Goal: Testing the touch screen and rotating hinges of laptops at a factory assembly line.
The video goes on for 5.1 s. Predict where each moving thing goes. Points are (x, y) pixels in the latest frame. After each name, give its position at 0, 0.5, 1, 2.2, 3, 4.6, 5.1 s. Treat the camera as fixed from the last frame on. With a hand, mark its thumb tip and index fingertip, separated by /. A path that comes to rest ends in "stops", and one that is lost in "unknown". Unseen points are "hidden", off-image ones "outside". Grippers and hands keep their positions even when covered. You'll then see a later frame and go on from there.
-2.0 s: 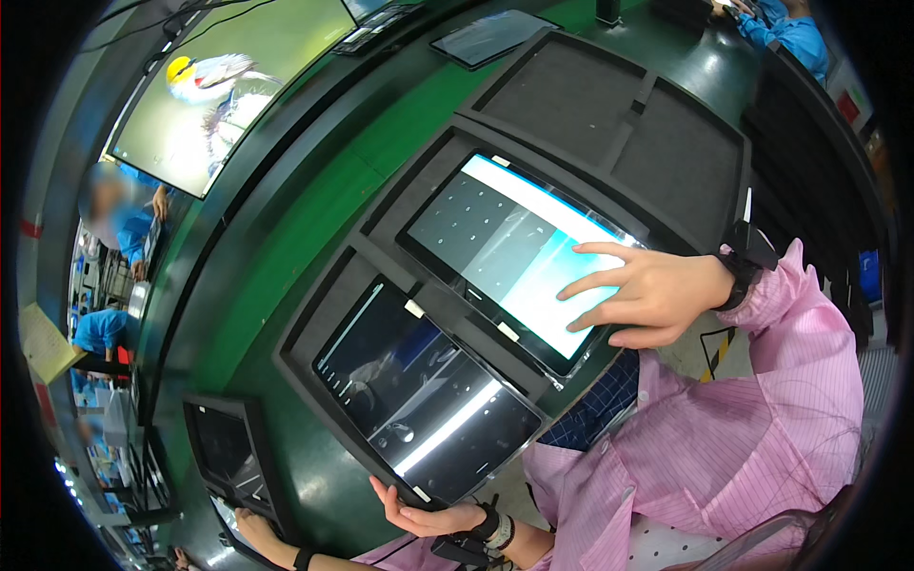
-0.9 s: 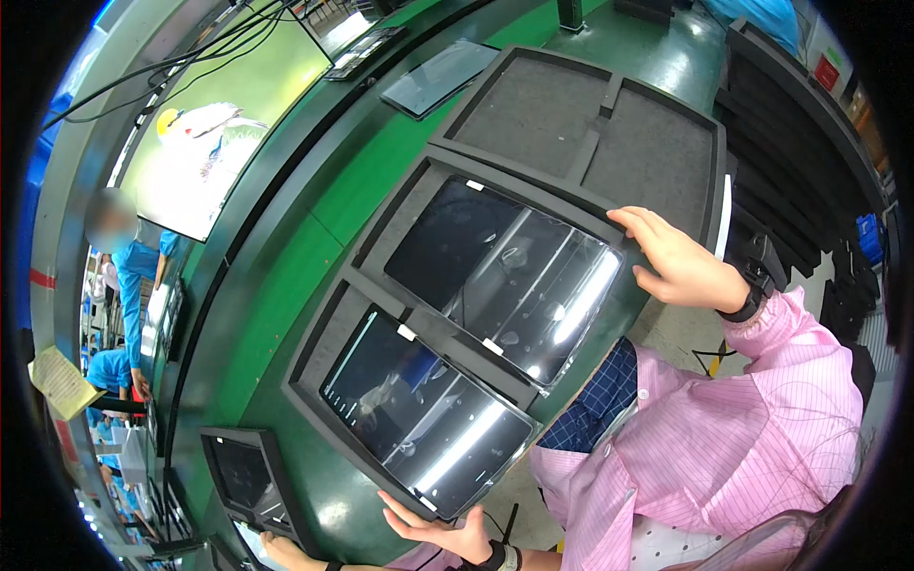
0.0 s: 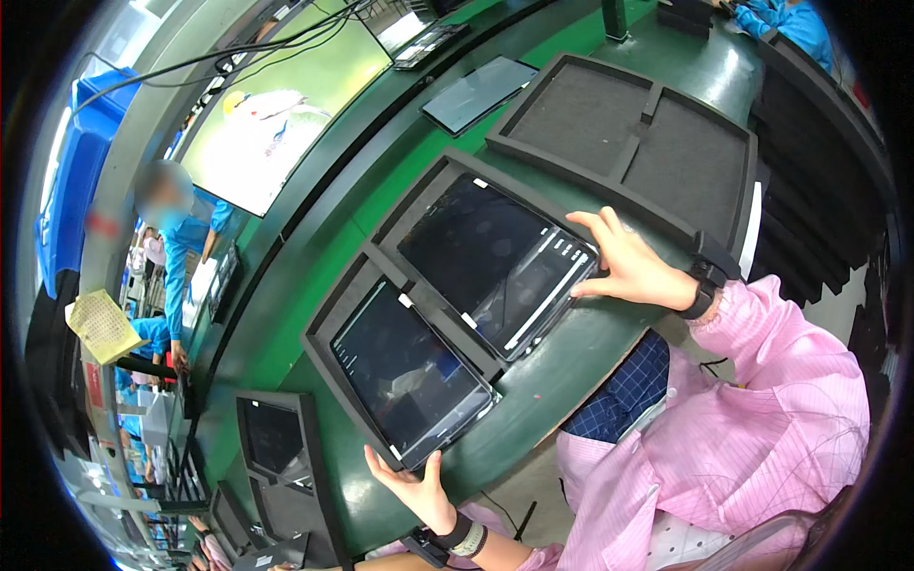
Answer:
black foam tray holding two tablets: (440, 307) (358, 248) (328, 216) (217, 306) stops
black foam tray: (636, 143) (636, 143) (636, 143) (532, 308) stops
gray tablet with clear protective film: (480, 94) (480, 94) (480, 94) (480, 94) (418, 154) (335, 262) (180, 121)
left hand: (435, 453)/(362, 447) (330, 347)/(294, 362) (303, 326)/(279, 348) (405, 337)/(355, 305) (406, 336)/(359, 304) (424, 359)/(375, 311) (290, 363)/(280, 332)
right hand: (576, 293)/(572, 217) (442, 220)/(456, 170) (401, 212)/(416, 161) (462, 252)/(473, 240) (467, 133)/(489, 117) (373, 129)/(374, 151) (362, 182)/(354, 166)

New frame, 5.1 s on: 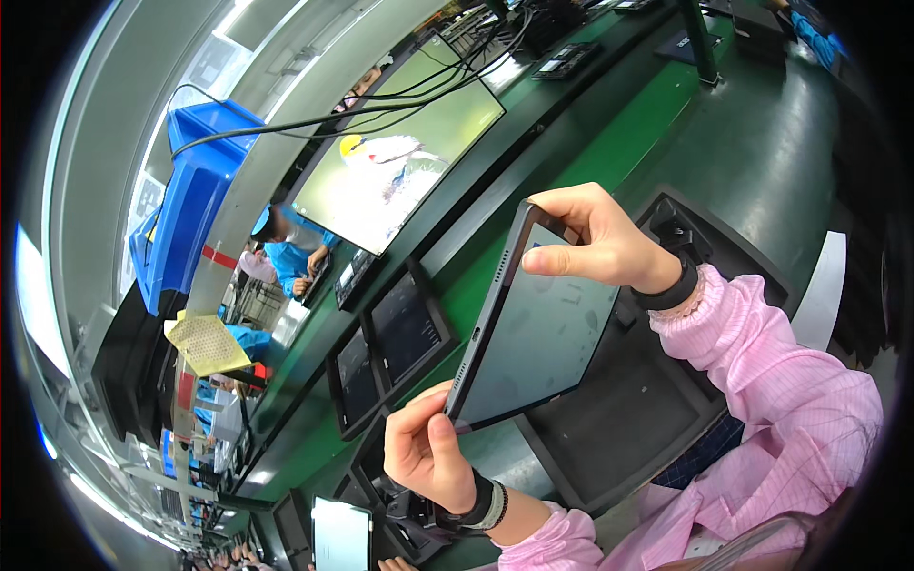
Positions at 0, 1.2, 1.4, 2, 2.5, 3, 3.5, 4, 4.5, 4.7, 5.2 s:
gray tablet with clear protective film: (531, 325) (709, 272) (726, 258) (718, 251) (591, 274) (534, 275) (431, 335) (419, 374) (430, 423) (426, 413) (448, 388)
left hand: (445, 421)/(429, 389) (512, 343)/(519, 345) (524, 349)/(524, 355) (515, 375)/(514, 372) (478, 384)/(476, 377) (506, 363)/(483, 326) (352, 399)/(359, 374) (359, 395)/(380, 375) (449, 350)/(458, 352) (462, 343)/(466, 346) (497, 330)/(503, 334)
right hand: (525, 269)/(512, 248) (658, 150)/(621, 185) (629, 143)/(621, 171) (645, 139)/(610, 173) (564, 196)/(552, 175) (554, 182)/(545, 156) (547, 282)/(507, 260) (538, 360)/(540, 358) (506, 335)/(516, 336) (506, 282)/(517, 284) (528, 234)/(535, 240)

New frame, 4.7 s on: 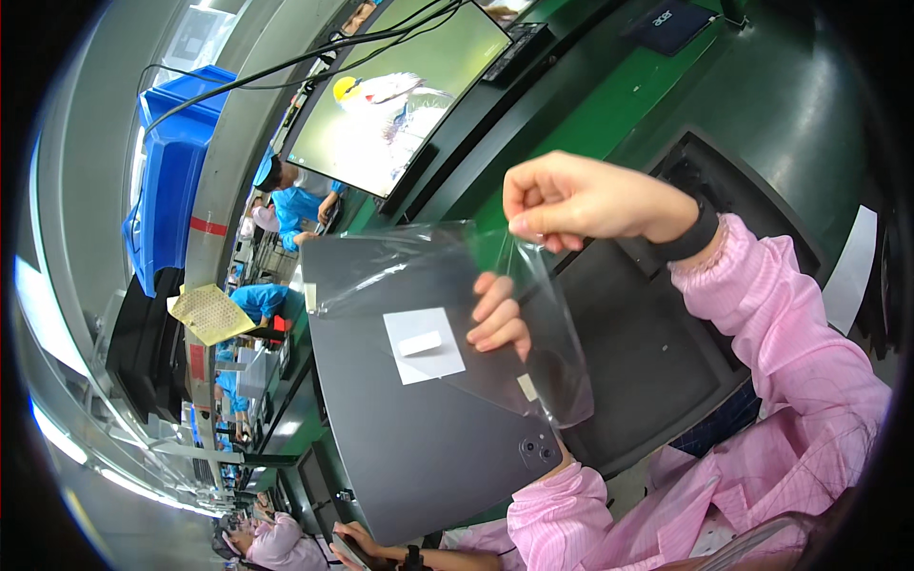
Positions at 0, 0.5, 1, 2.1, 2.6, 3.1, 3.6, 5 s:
gray tablet with clear protective film: (421, 383) (437, 361) (451, 351) (474, 250) (464, 231) (432, 252) (428, 249) (427, 259)
left hand: (468, 294)/(472, 298) (504, 282)/(511, 286) (509, 271)/(515, 280) (406, 310)/(424, 286) (403, 314)/(418, 311) (385, 333)/(391, 312) (383, 338)/(390, 312) (370, 350)/(376, 326)
right hand: (512, 231)/(524, 231) (536, 175)/(545, 181) (532, 159)/(532, 173) (531, 105)/(516, 122) (506, 311)/(488, 316) (539, 187)/(534, 231) (495, 238)/(467, 191) (511, 340)/(427, 262)

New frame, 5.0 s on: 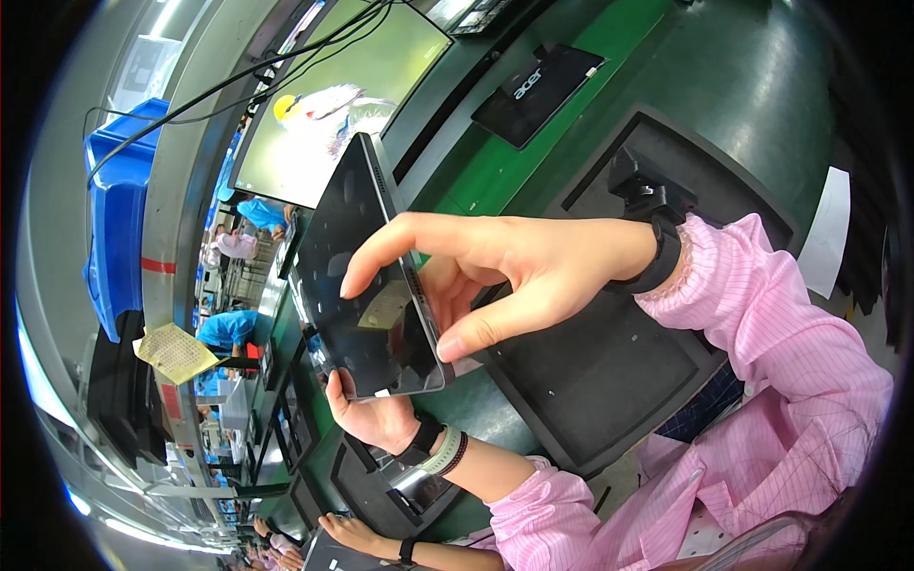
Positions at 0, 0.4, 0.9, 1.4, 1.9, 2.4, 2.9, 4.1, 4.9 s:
gray tablet with clear protective film: (366, 278) (374, 271) (374, 288) (386, 278) (413, 281) (416, 277) (436, 267) (587, 331) (602, 333)
left hand: (329, 375)/(330, 350) (333, 366)/(338, 338) (333, 369)/(351, 333) (338, 369)/(337, 339) (418, 351)/(364, 311) (488, 434)/(420, 365) (563, 409)/(495, 364) (489, 314)/(484, 298) (440, 321)/(428, 305)
right hand: (450, 360)/(352, 286) (456, 360)/(334, 289) (479, 408)/(323, 343) (449, 212)/(390, 145) (472, 185)/(442, 149) (482, 159)/(452, 123) (488, 153)/(454, 135) (675, 385)/(667, 372) (642, 447)/(607, 435)

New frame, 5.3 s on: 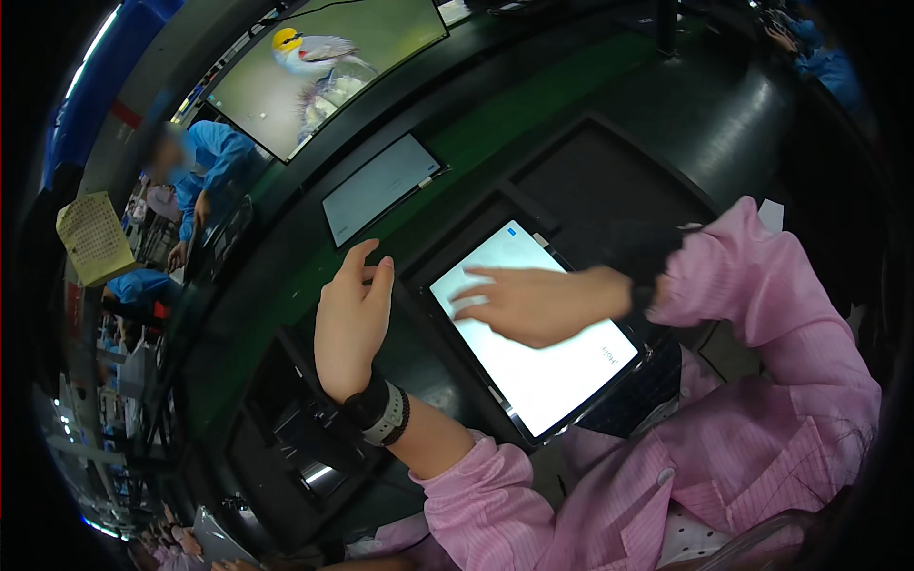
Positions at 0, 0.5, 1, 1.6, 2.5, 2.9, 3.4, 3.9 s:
left hand: (387, 259)/(372, 245) (385, 263)/(371, 248) (377, 274)/(362, 256) (364, 286)/(351, 258) (486, 498)/(502, 493) (543, 505)/(559, 512) (560, 497)/(587, 490) (513, 507)/(553, 491)
right hand: (502, 329)/(477, 323) (549, 292)/(505, 250) (625, 342)/(595, 279) (635, 344)/(616, 336) (630, 301)/(619, 300) (628, 285)/(619, 285) (626, 269)/(620, 272) (620, 262)/(619, 266)

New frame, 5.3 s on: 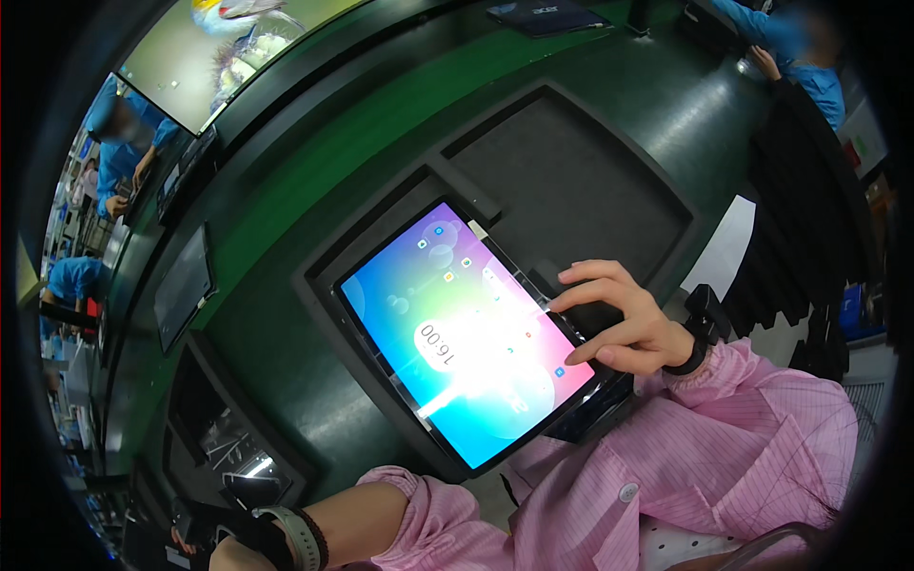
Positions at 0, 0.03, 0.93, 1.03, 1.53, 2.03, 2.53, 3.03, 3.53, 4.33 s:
tablet with black Acer logo screen: (546, 16) (546, 16) (546, 16) (546, 16) (546, 16) (546, 16) (546, 16) (458, 9) (438, 1) hidden
left hand: outside outside outside outside outside outside outside (209, 536)/(244, 501) (222, 548)/(252, 516) outside
right hand: (591, 360)/(578, 362) (593, 356)/(580, 358) (586, 331)/(575, 333) (584, 335)/(573, 337) (585, 364)/(571, 366) (611, 333)/(597, 344) (563, 19)/(576, 22) (523, 30)/(546, 28) (511, 21)/(527, 26) (628, 19)/(623, 33)

